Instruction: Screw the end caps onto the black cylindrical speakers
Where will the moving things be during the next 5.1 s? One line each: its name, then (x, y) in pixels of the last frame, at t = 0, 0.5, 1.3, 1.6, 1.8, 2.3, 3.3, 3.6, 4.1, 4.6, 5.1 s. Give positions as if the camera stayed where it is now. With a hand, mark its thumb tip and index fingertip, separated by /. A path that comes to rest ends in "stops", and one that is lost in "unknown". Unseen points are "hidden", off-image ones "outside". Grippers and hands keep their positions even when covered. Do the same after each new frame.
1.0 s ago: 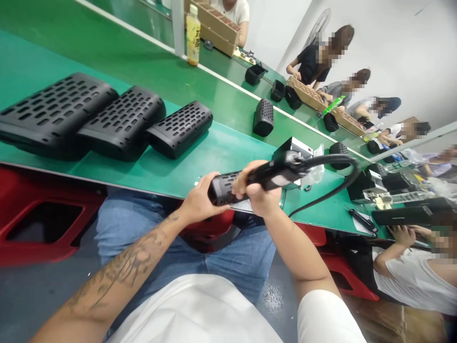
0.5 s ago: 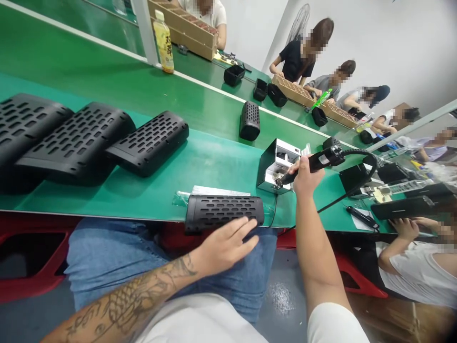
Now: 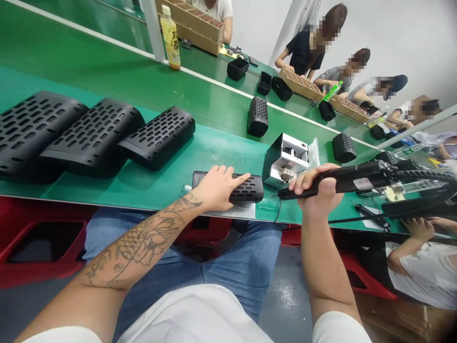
black corded electric screwdriver: (337, 181) (300, 180) (296, 183) (293, 180) (293, 183) (319, 168) (283, 182) (263, 176) (259, 180) (329, 155) (328, 169)
left hand: (229, 203)/(247, 176) (229, 201)/(249, 176) (229, 202)/(248, 177) (229, 204)/(248, 177) (228, 201)/(248, 177) (231, 204)/(246, 175) (209, 208)/(205, 172) (209, 210)/(206, 172) (210, 210)/(206, 171) (211, 209)/(207, 175) (214, 210)/(211, 176)
right hand: (326, 177)/(317, 172) (280, 179)/(284, 178) (267, 189)/(277, 185) (262, 188)/(273, 183) (265, 190)/(275, 185) (312, 166)/(301, 160) (276, 195)/(263, 176) (242, 188)/(247, 180) (228, 198)/(241, 187) (324, 146)/(312, 148) (321, 159)/(317, 161)

